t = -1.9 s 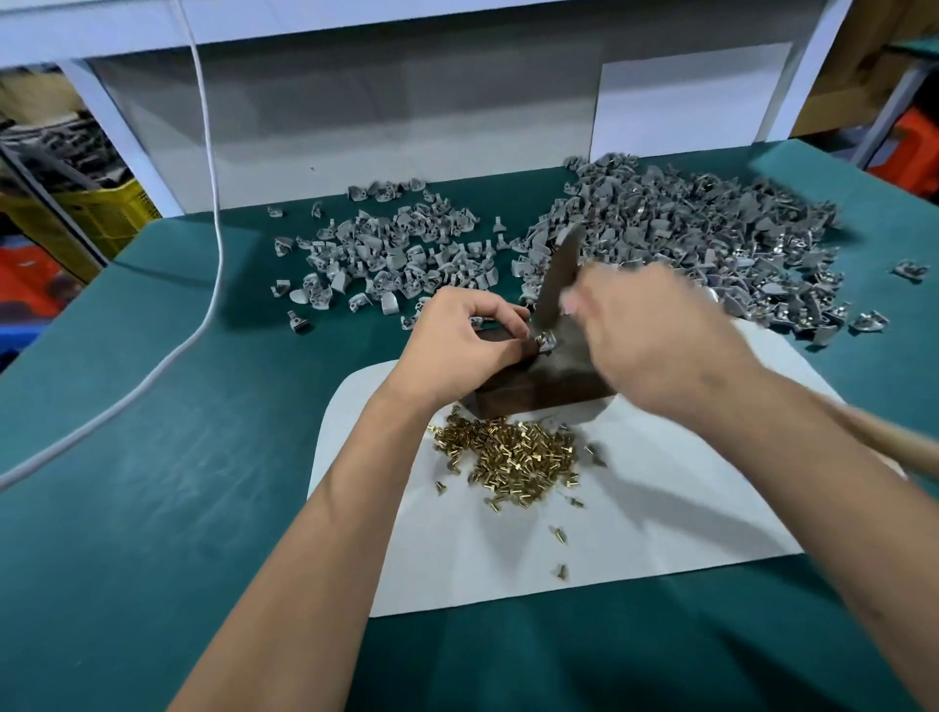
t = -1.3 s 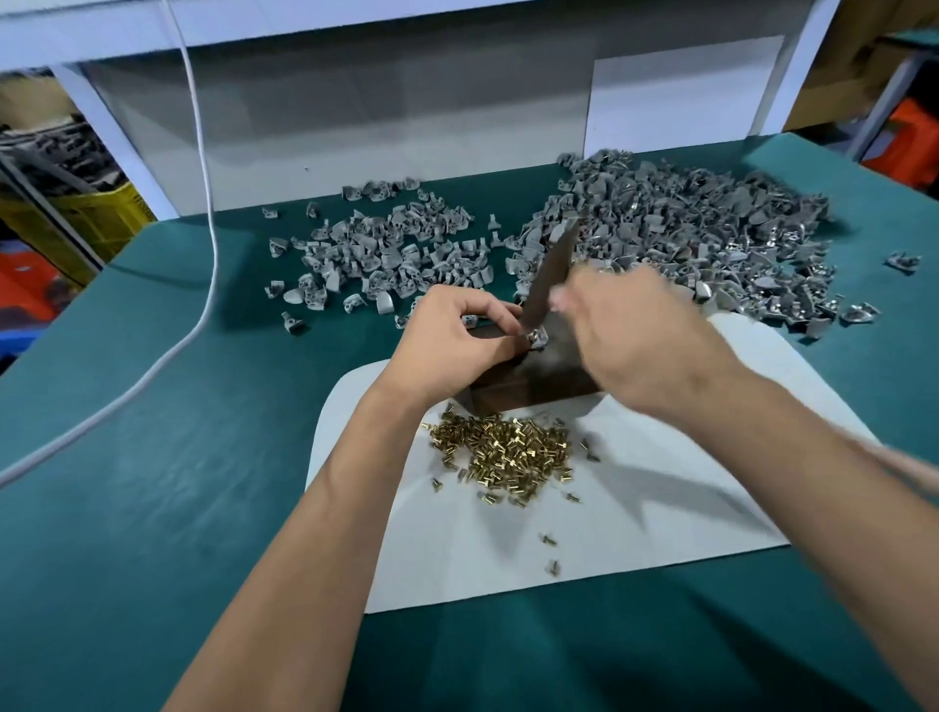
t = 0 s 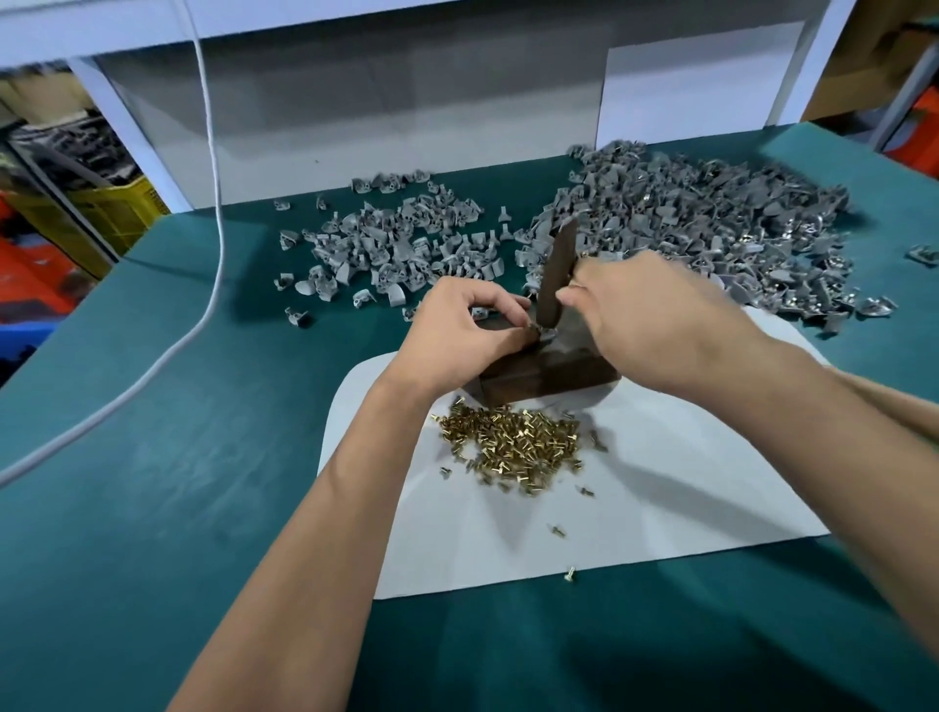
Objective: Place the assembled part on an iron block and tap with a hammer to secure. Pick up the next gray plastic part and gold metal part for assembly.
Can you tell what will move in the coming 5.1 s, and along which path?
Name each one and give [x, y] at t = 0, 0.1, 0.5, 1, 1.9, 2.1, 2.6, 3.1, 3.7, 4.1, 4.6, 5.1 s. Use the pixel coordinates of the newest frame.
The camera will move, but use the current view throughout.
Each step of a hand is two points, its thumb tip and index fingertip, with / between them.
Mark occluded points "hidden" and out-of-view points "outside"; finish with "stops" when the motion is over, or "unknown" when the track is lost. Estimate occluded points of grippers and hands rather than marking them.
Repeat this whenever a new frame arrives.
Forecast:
hammer with wooden handle: [556, 273] [556, 273] [632, 321] [771, 391] stops
small gray plastic part: hidden hidden hidden hidden hidden [449, 334] [435, 300] [451, 273] [556, 298] [568, 305] [572, 312] [561, 308]
small gold rivet: [569, 574] [569, 574] [569, 574] [569, 574] [569, 574] [567, 567] [561, 563] [531, 381] [572, 305] [577, 306] [580, 311] [567, 311]
left hand: [528, 336]/[523, 334] [530, 337]/[523, 334] [531, 331]/[528, 336] [534, 323]/[537, 330] [452, 338]/[458, 324] [451, 341]/[453, 336] [436, 300]/[434, 295] [452, 282]/[455, 263] [539, 309]/[549, 282] [555, 319]/[560, 295] [563, 324]/[568, 301] [561, 336]/[560, 298]
right hand: [563, 284]/[586, 306] [562, 280]/[588, 304] [642, 337]/[667, 337] [607, 321]/[604, 303] [540, 557]/[536, 532] [563, 592]/[545, 563] [548, 559]/[552, 555] [533, 379]/[537, 388] [574, 306]/[585, 285] [580, 307]/[597, 282] [594, 318]/[591, 300] [575, 314]/[579, 295]

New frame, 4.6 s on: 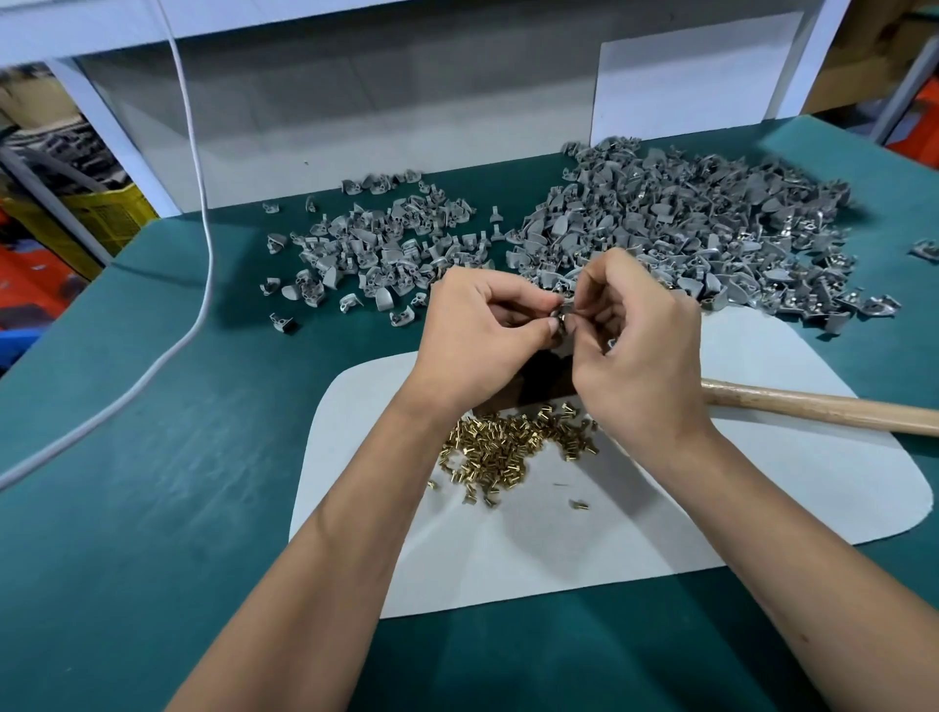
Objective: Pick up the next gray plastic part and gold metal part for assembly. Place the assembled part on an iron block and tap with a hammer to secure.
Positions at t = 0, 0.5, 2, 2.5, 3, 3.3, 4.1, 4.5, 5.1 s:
hammer with wooden handle: [763, 399] [763, 399] [763, 399] [651, 385] [571, 292] [537, 279] [544, 246] [542, 269] [553, 232]
small gray plastic part: [560, 317] [549, 313] [551, 307] [528, 332] stops
left hand: [552, 329]/[556, 306] [549, 342]/[547, 303] [551, 336]/[546, 300] [516, 338]/[519, 330] [515, 344]/[512, 339] stops
right hand: [584, 323]/[579, 305] [564, 319]/[566, 299] [569, 310]/[562, 304] [663, 406]/[682, 389] [576, 311]/[596, 334] [543, 281]/[555, 300] [552, 251]/[573, 277] [544, 272]/[564, 294] [547, 253]/[565, 272]

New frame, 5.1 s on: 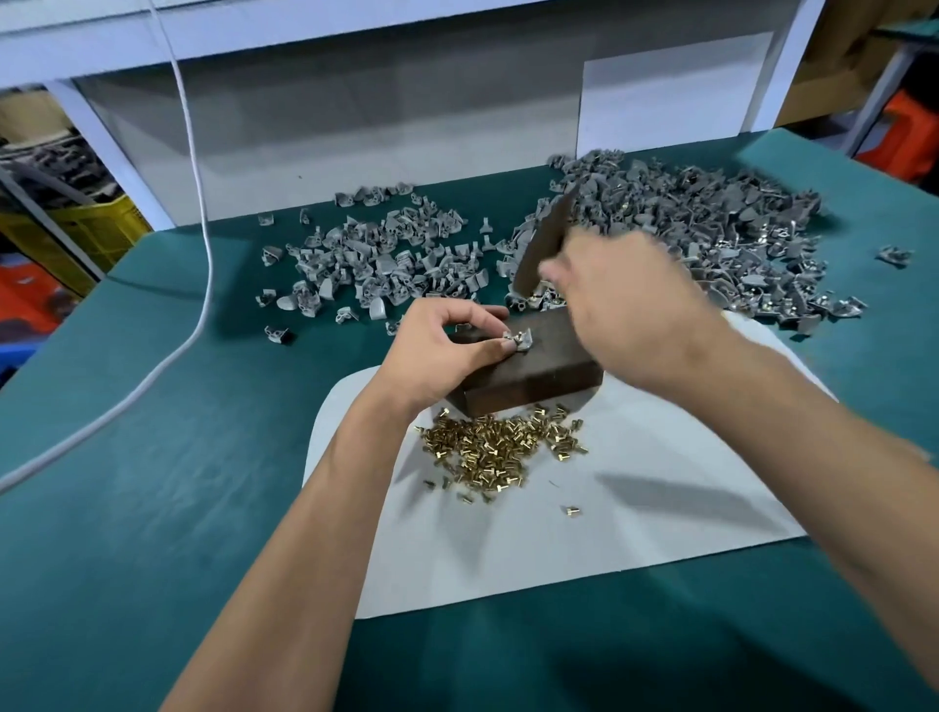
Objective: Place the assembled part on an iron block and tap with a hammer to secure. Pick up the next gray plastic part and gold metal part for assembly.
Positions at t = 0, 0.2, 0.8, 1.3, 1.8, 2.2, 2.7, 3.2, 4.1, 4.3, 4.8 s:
hammer with wooden handle: [543, 245] [543, 285] [655, 379] [756, 405] stops
small gray plastic part: [521, 339] [522, 342] [535, 338] [578, 311] hidden hidden hidden hidden hidden hidden hidden
small gray plastic part: hidden hidden hidden hidden hidden hidden [442, 335] [441, 290] [545, 313] [549, 314] [549, 321]
small gold rivet: [572, 511] [572, 511] [572, 511] [572, 511] [570, 515] [535, 468] [520, 376] [528, 352] [554, 314] stops
left hand: [508, 350]/[504, 342] [506, 351]/[505, 345] [518, 338]/[520, 338] [472, 281]/[490, 300] [447, 348]/[460, 333] [450, 341]/[473, 313] [436, 351]/[447, 324] [456, 301]/[435, 267] [567, 335]/[552, 294] [554, 339]/[547, 294] [555, 337]/[548, 303]
right hand: [537, 264]/[554, 282] [543, 296]/[566, 318] [671, 384]/[685, 372] [565, 315]/[567, 298] [565, 521]/[557, 495] [536, 472]/[541, 473] [530, 380]/[522, 375] [539, 359]/[527, 348] [562, 311]/[555, 305] [564, 312]/[555, 309] [566, 322]/[554, 318]

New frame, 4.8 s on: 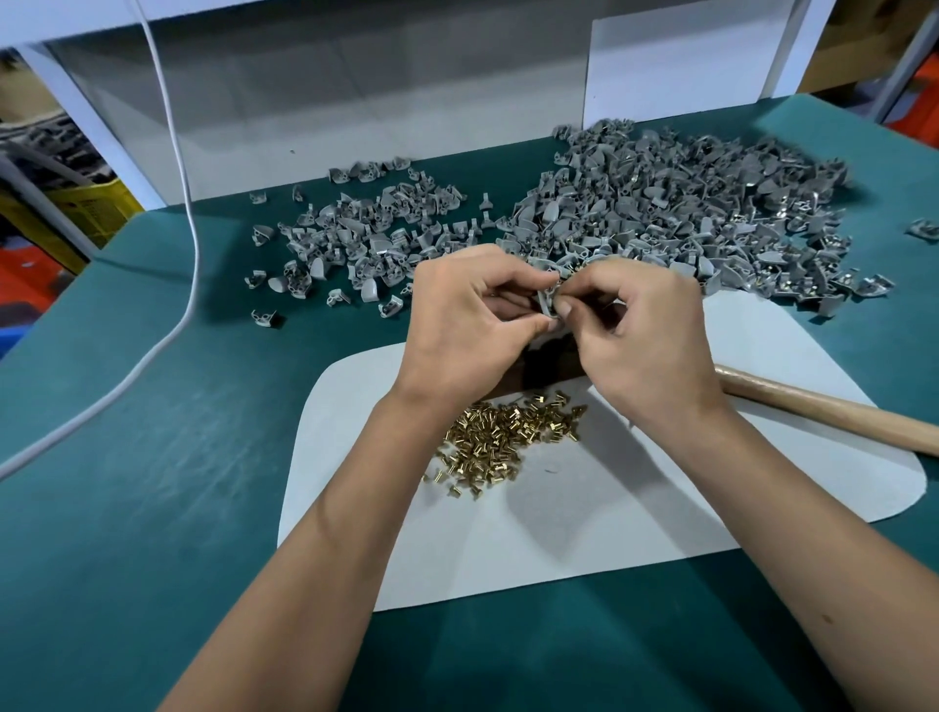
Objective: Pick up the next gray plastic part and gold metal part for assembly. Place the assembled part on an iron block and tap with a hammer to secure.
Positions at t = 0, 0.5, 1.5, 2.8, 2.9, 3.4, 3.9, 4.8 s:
hammer with wooden handle: [772, 393] [772, 393] [772, 393] [632, 282] [604, 255] [529, 265] [534, 202] [540, 201]
small gray plastic part: [547, 301] [528, 301] [555, 294] [510, 321] stops
small gold rivet: [556, 297] [536, 301] hidden hidden hidden hidden hidden hidden
left hand: [554, 319]/[546, 282] [537, 326]/[530, 281] [555, 318]/[563, 290] [491, 327]/[489, 312] [493, 328]/[491, 320] stops
right hand: [566, 302]/[553, 298] [556, 302]/[547, 295] [577, 294]/[575, 292] [645, 294]/[661, 324] [614, 270]/[632, 307] [541, 276]/[556, 292] [535, 230]/[552, 234] [544, 221]/[560, 222]

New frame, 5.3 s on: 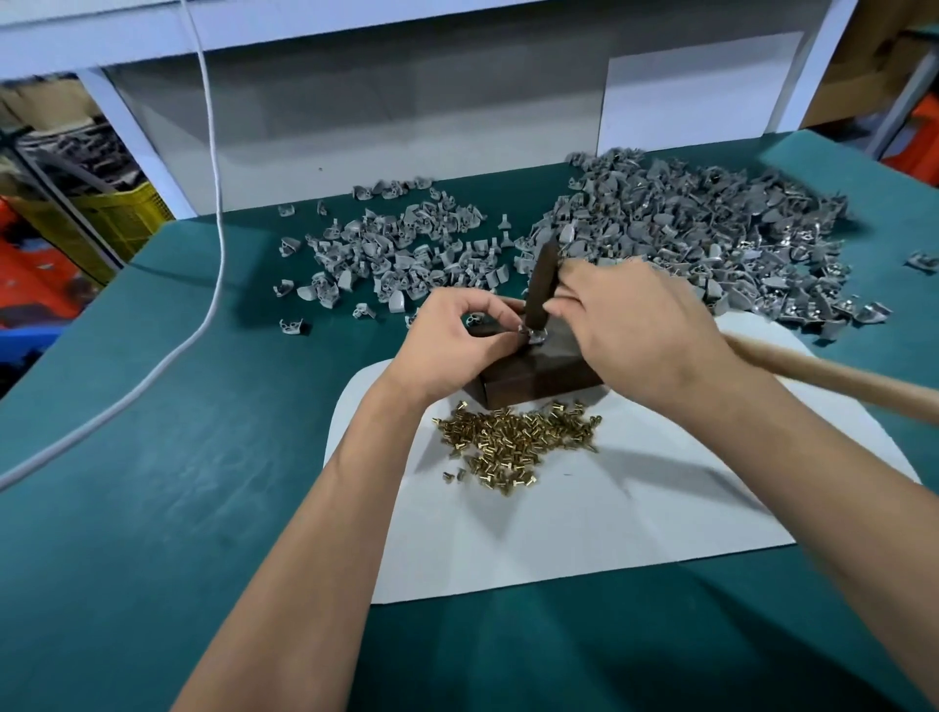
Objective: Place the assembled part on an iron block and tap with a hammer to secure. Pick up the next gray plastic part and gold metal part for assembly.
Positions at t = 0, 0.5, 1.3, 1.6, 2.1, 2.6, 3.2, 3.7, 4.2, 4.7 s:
hammer with wooden handle: [541, 286] [672, 372] [782, 390] stops
small gray plastic part: [536, 336] [540, 328] [630, 289] hidden hidden hidden hidden hidden hidden hidden
small gray plastic part: hidden hidden hidden hidden hidden [424, 330] [446, 282] [551, 307] [559, 326] [563, 330]
small gold rivet: hidden hidden hidden hidden hidden hidden [481, 408] [569, 309] [566, 329] [570, 337]
left hand: [516, 342]/[513, 340] [527, 328]/[533, 332] [528, 313]/[543, 304] [520, 299]/[531, 295] [445, 335]/[466, 311] [422, 333]/[433, 324] [468, 288]/[443, 264] [564, 325]/[554, 284] [576, 353]/[557, 301] [567, 353]/[557, 314]
right hand: [545, 288]/[554, 287] [689, 384]/[695, 372] [625, 286]/[638, 252] [612, 296]/[619, 263] [457, 438]/[457, 431] [475, 454]/[469, 455] [490, 401]/[495, 403] [580, 311]/[569, 298] [570, 332]/[589, 311] [579, 340]/[592, 319]

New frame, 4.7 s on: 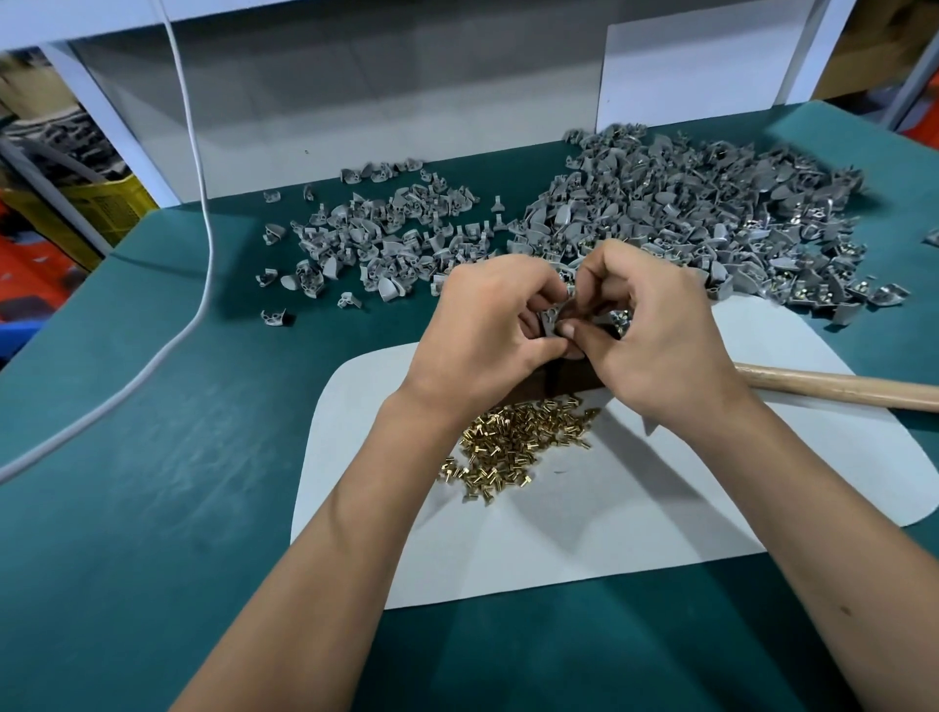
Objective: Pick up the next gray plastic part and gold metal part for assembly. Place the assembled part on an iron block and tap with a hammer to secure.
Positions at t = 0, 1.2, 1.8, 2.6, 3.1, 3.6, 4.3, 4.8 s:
hammer with wooden handle: [789, 382] [789, 382] [789, 382] [666, 298] [584, 235] [594, 207] [555, 269] [586, 201]
small gray plastic part: [555, 319] [571, 287] [574, 296] [541, 314] [550, 322] stops
small gold rivet: [562, 326] [579, 287] hidden hidden hidden hidden hidden hidden
left hand: [560, 343]/[548, 301] [571, 315]/[564, 276] [572, 321]/[571, 288] [528, 323]/[526, 303] [532, 328]/[529, 327] stops
right hand: [572, 329]/[585, 306] [587, 283]/[579, 280] [590, 294]/[582, 291] [682, 305]/[695, 318] [595, 250]/[611, 284] [594, 235]/[609, 257] [561, 277]/[574, 285] [585, 230]/[594, 242]

